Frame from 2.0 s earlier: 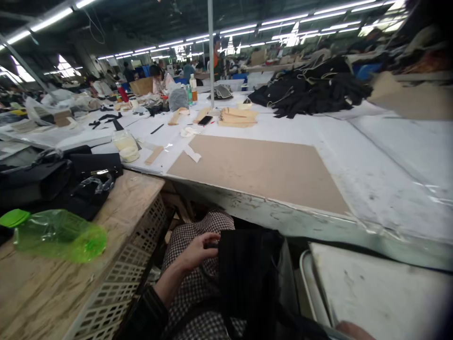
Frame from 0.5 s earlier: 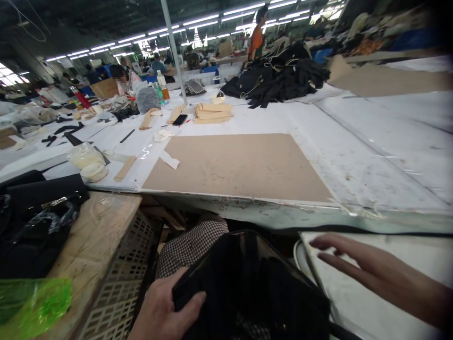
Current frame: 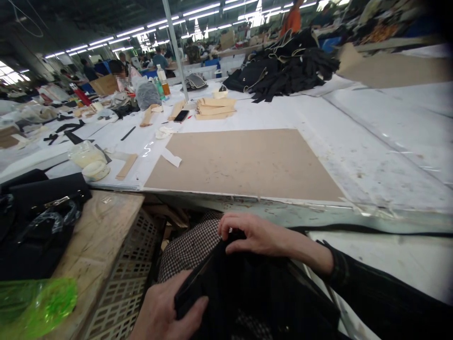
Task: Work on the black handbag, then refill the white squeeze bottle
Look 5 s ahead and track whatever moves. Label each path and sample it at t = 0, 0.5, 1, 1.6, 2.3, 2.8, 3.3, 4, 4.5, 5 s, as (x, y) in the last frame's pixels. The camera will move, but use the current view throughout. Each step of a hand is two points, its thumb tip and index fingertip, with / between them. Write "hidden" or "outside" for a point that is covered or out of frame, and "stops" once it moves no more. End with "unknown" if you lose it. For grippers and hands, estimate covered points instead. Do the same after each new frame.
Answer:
black handbag: (251, 293) (249, 299) (248, 306) (233, 311) (229, 314) (243, 307) (242, 305) (239, 313) (236, 324) (217, 304)
left hand: (200, 297)/(198, 301) (198, 301)/(199, 291) (187, 284)/(199, 288) (187, 287)/(187, 277) (206, 271)/(192, 276) (215, 266)/(203, 274) (219, 266)/(207, 273) (207, 268)/(207, 276) (219, 276)/(220, 269) (211, 249)/(201, 259)
right hand: (227, 252)/(226, 241) (225, 255)/(233, 248) (224, 250)/(231, 249) (224, 252)/(228, 253) (222, 258)/(224, 258) (231, 255)/(237, 258) (236, 251)/(237, 250) (235, 258)/(226, 246) (235, 267)/(225, 252) (290, 313)/(272, 241)

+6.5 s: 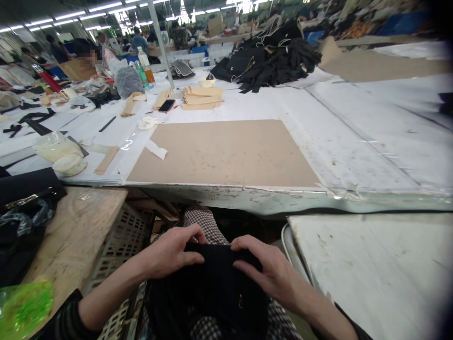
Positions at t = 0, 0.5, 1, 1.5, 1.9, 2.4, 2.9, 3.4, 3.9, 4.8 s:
black handbag: (211, 288) (211, 293) (213, 299) (214, 293) (214, 298) (215, 304) (216, 302) (216, 309) (216, 305) (210, 307)
left hand: (201, 260)/(204, 247) (201, 263)/(199, 255) (207, 271)/(207, 264) (207, 270)/(211, 252) (207, 265)/(210, 251) (210, 275)/(212, 262) (211, 274)/(209, 271) (208, 275)/(208, 273) (211, 264)/(206, 262) (207, 268)/(202, 265)
right hand: (239, 261)/(233, 254) (238, 260)/(238, 256) (237, 269)/(242, 271) (238, 261)/(237, 256) (235, 264)/(239, 264) (238, 269)/(241, 274) (235, 265)/(228, 260) (230, 273)/(234, 275) (228, 268)/(229, 269) (226, 281)/(221, 256)

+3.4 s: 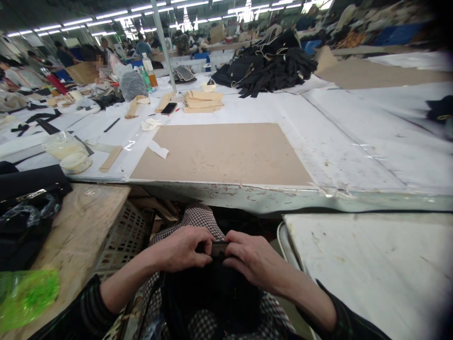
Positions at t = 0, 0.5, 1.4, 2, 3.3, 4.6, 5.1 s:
black handbag: (212, 291) (212, 287) (207, 287) (207, 288) (213, 286) (208, 281) (208, 281)
left hand: (206, 261)/(205, 259) (209, 252)/(204, 250) (205, 255)/(200, 251) (203, 258)/(198, 256) (215, 259)/(217, 255) (201, 242)/(195, 244) (199, 243)/(194, 246)
right hand: (226, 260)/(230, 263) (225, 256)/(225, 256) (222, 266)/(217, 243) (230, 251)/(223, 243) (234, 249)/(230, 239) (232, 245)/(229, 238) (230, 246)/(226, 238)

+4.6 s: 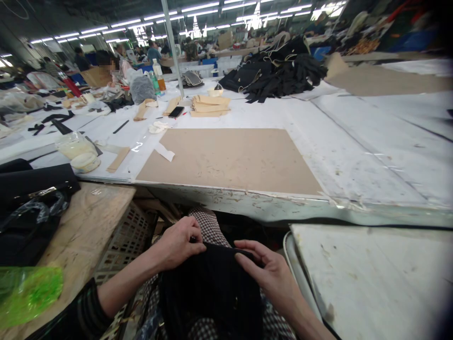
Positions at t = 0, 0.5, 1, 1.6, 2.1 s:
black handbag: (211, 291) (211, 292) (211, 303) (203, 297) (203, 297)
left hand: (205, 248)/(199, 251) (203, 250)/(197, 252) (202, 257)/(198, 258) (193, 251)/(182, 256) (195, 252)/(201, 249)
right hand: (237, 255)/(234, 246) (235, 255)/(230, 247) (208, 262)/(224, 264) (215, 260)/(232, 265) (217, 260)/(235, 267)

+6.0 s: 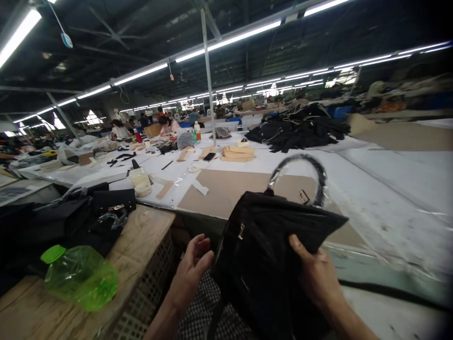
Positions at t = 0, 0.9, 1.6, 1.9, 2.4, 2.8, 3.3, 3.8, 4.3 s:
black handbag: hidden (248, 317) (236, 312) (226, 307) (230, 313) (226, 322) (230, 328) (230, 317) (233, 312)
left hand: (209, 249)/(205, 237) (213, 321)/(220, 316) (201, 310)/(207, 289) (193, 306)/(198, 289) (192, 314)/(199, 290) (192, 318)/(201, 288) (193, 318)/(198, 293) (196, 286)/(202, 290) (200, 283)/(201, 282)

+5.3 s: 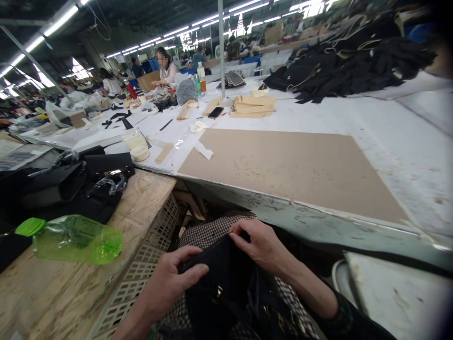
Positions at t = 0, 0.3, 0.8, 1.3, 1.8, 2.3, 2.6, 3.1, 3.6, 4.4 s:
black handbag: (234, 291) (234, 290) (229, 292) (227, 287) (231, 285) (235, 285) (233, 285) (232, 286) (262, 314) (260, 291)
left hand: (206, 266)/(206, 255) (208, 251)/(208, 263) (215, 244)/(216, 253) (188, 255)/(201, 250) (224, 242)/(221, 247) (229, 243)/(226, 248) (234, 244)/(230, 243) (246, 247)/(246, 247) (211, 265)/(211, 264) (245, 256)/(251, 257)
right hand: (234, 233)/(235, 239) (236, 235)/(241, 242) (231, 236)/(232, 242) (228, 236)/(229, 241) (236, 242)/(242, 245) (243, 240)/(247, 244) (239, 240)/(243, 233) (272, 294)/(274, 238) (326, 310)/(299, 251) (291, 273)/(290, 279)

